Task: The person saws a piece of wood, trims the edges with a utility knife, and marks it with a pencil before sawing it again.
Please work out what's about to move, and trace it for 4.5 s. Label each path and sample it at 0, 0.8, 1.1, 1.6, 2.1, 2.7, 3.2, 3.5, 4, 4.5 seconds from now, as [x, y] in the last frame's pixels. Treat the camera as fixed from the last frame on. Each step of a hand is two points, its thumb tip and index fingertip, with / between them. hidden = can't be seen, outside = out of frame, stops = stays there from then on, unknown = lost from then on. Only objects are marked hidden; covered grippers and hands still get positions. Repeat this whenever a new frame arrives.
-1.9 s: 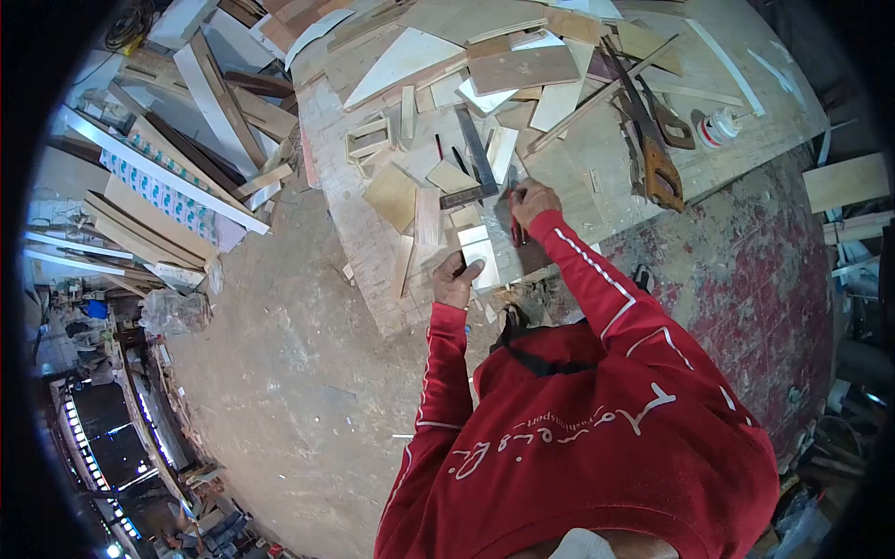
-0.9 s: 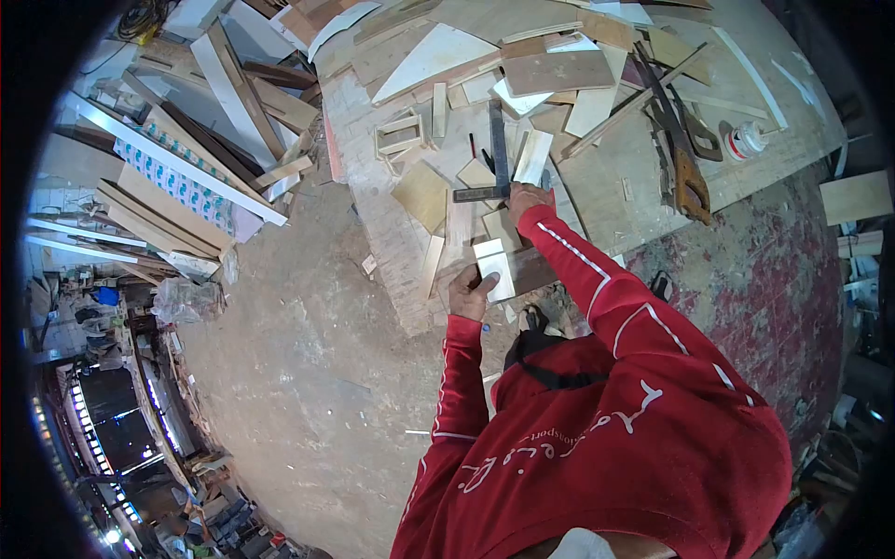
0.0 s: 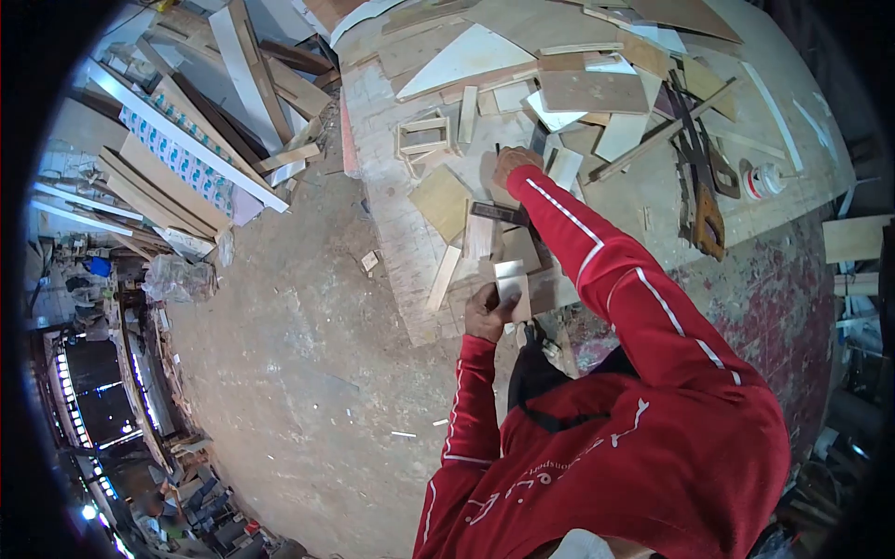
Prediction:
red pencil: [498, 151] [652, 208] [685, 268] [657, 273] [646, 266] [683, 278] [676, 288] [683, 284] [685, 285] [697, 281]
shorter white wood block: [515, 296] [569, 280] [602, 275] [596, 272] [590, 268] [591, 269] [645, 244] [659, 251] [662, 254] [660, 261]
longer white wood block: [509, 271] [578, 254] [616, 255] [613, 256] [607, 252] [608, 253] [649, 223] [655, 229] [657, 232] [659, 239]
left hand: [516, 293]/[511, 288] [565, 281]/[567, 265] [602, 273]/[597, 265] [602, 273]/[588, 249] [595, 270]/[582, 246] [596, 266]/[586, 245] [642, 240]/[639, 240] [660, 244]/[655, 237] stops
right hand: [503, 170]/[506, 166] [645, 200]/[642, 202] [684, 263]/[676, 255] [656, 269]/[648, 265] [644, 266]/[635, 261] [674, 271]/[663, 280] [653, 288]/[679, 263] [662, 283]/[684, 259] [662, 285]/[685, 261] [671, 275]/[679, 262]

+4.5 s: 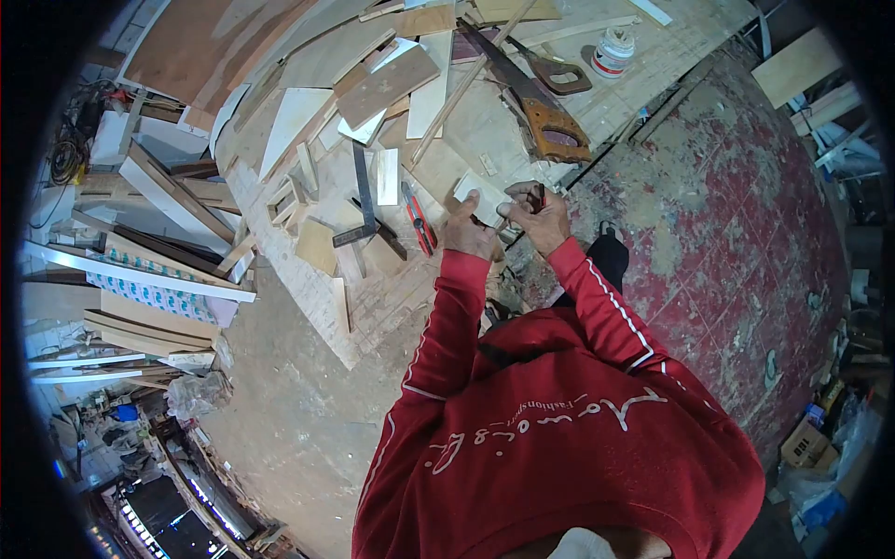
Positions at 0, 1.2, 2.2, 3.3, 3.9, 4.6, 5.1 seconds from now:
red pencil: [534, 198] [545, 202] [541, 203] [447, 224] [465, 211] [440, 224] [414, 225]
shorter white wood block: [484, 201] [485, 223] [481, 228] [422, 243] [383, 242] [378, 250] [378, 250]
longer white wood block: [467, 183] [480, 196] [476, 203] [431, 225] [437, 224] [416, 244] [406, 276]
left hand: [472, 192]/[476, 187] [486, 228]/[477, 206] [483, 233]/[472, 207] [434, 260]/[413, 227] [389, 265]/[363, 235] [426, 267]/[399, 238] [421, 290]/[397, 272]
right hand: [500, 209]/[507, 191] [545, 195]/[542, 194] [540, 192]/[541, 203] [434, 228]/[442, 236] [453, 212]/[464, 224] [433, 225]/[438, 235] [420, 244]/[439, 226]

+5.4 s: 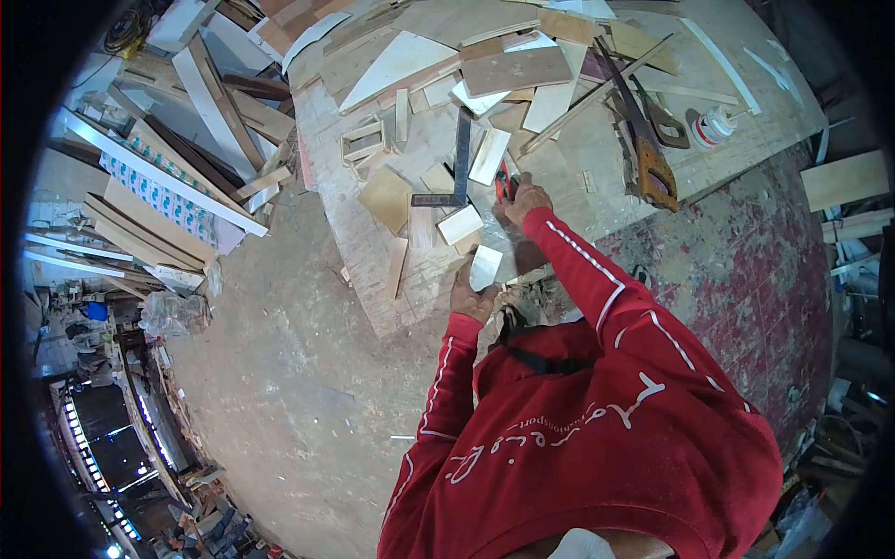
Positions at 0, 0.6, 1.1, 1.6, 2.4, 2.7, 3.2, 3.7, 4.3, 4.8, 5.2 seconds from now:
hand saw with orange wooden handle: [639, 123] [639, 123] [639, 123] [633, 122] [643, 248] [637, 251] [630, 201] [627, 259] [624, 262] [621, 264] [613, 267]
longer white wood block: [485, 267] [501, 262] [566, 206] [580, 205] [584, 202] stops
left hand: [495, 285]/[478, 258] [507, 280]/[489, 249] [561, 228]/[553, 196] [576, 225]/[568, 191] [583, 221]/[574, 189] [582, 220]/[574, 188] [583, 217]/[576, 187] [582, 209]/[576, 186] [576, 196]/[573, 188] stops
right hand: [501, 196]/[522, 188] [517, 184]/[528, 169] [648, 209]/[658, 178] [647, 195]/[653, 175] [659, 324]/[661, 339] [653, 324]/[656, 339] [655, 269]/[660, 285] [647, 328]/[650, 344] [638, 334]/[649, 310] [633, 335]/[643, 312] [619, 338]/[632, 317]

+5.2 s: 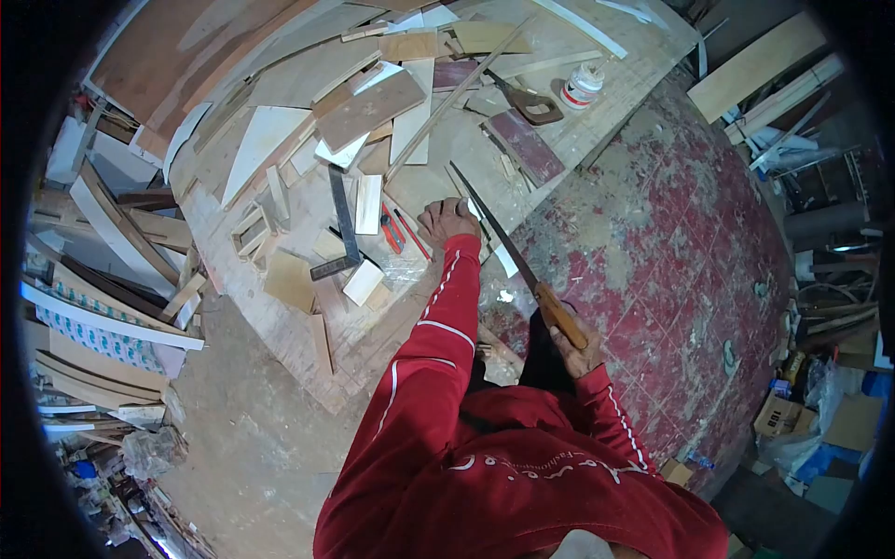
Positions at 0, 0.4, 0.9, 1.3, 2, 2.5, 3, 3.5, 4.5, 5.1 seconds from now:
hand saw with orange wooden handle: [522, 266] [522, 265] [544, 278] [544, 283] [553, 278] [550, 284] [567, 287] [570, 293] [564, 294] [550, 290]
longer white wood block: [473, 210] [471, 210] [485, 211] [486, 209] [484, 211] [484, 211] [483, 213] [491, 218] [487, 210] [485, 211]
left hand: [464, 206]/[460, 205] [463, 204]/[459, 203] [476, 210]/[473, 207] [475, 209]/[472, 207] [474, 203]/[468, 206] [473, 206]/[469, 205] [482, 221]/[470, 202] [486, 232]/[484, 205] [483, 227]/[475, 200] [481, 206]/[472, 203]
right hand: [555, 330]/[560, 306] [554, 333]/[560, 306] [568, 337]/[575, 311] [570, 344]/[578, 318] [575, 345]/[586, 316] [577, 351]/[586, 325] [588, 352]/[596, 329] [590, 358]/[598, 337] [586, 357]/[594, 334] [573, 353]/[581, 329]

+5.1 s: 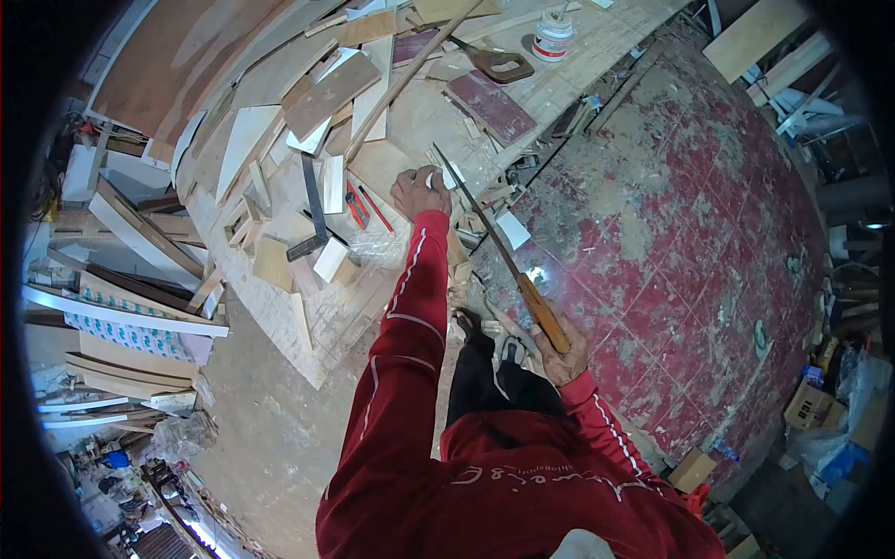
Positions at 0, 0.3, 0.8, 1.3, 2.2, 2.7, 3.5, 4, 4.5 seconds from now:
hand saw with orange wooden handle: [506, 257] [503, 260] [497, 258] [495, 258] [490, 251] [483, 234] [499, 237] [494, 242] [494, 248]
left hand: [441, 173]/[434, 171] [438, 172]/[434, 172] [438, 172]/[433, 171] [440, 176]/[435, 173] [441, 175]/[436, 172] [441, 175]/[434, 172] [438, 177]/[423, 169] [423, 169]/[419, 174] [424, 172]/[420, 174]
right hand: [536, 330]/[545, 301] [531, 336]/[541, 305] [524, 333]/[533, 299] [524, 333]/[531, 298] [524, 327]/[526, 289] [519, 313]/[521, 274] [533, 318]/[540, 283] [533, 321]/[538, 287] [534, 325]/[537, 290]

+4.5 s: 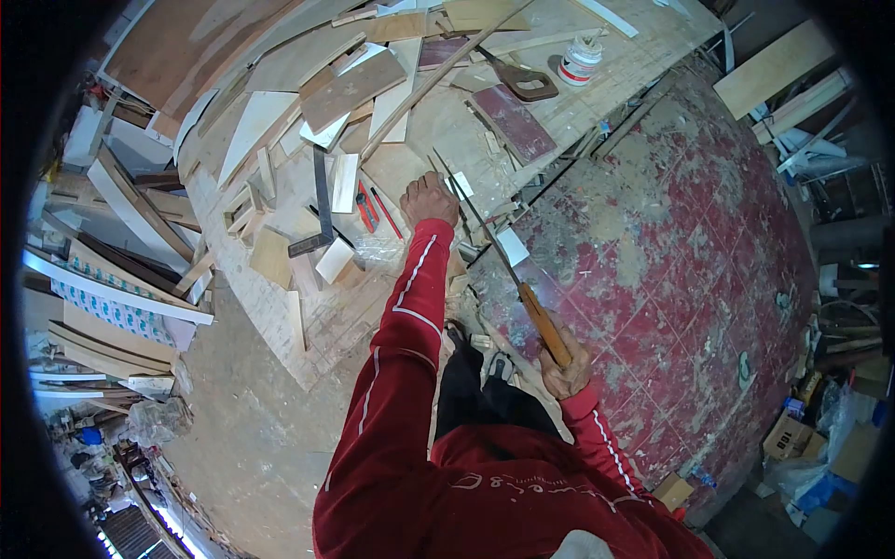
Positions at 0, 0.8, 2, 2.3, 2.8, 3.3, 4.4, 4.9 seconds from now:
hand saw with orange wooden handle: [509, 267] [495, 250] [486, 246] [486, 248] [485, 243] [492, 254] [479, 227] [490, 248]
right hand: [541, 346]/[548, 312] [523, 328]/[530, 290] [515, 331]/[525, 288] [510, 322]/[519, 284] [511, 317]/[513, 280] [516, 329]/[522, 292] [509, 311]/[511, 273] [517, 329]/[522, 289]

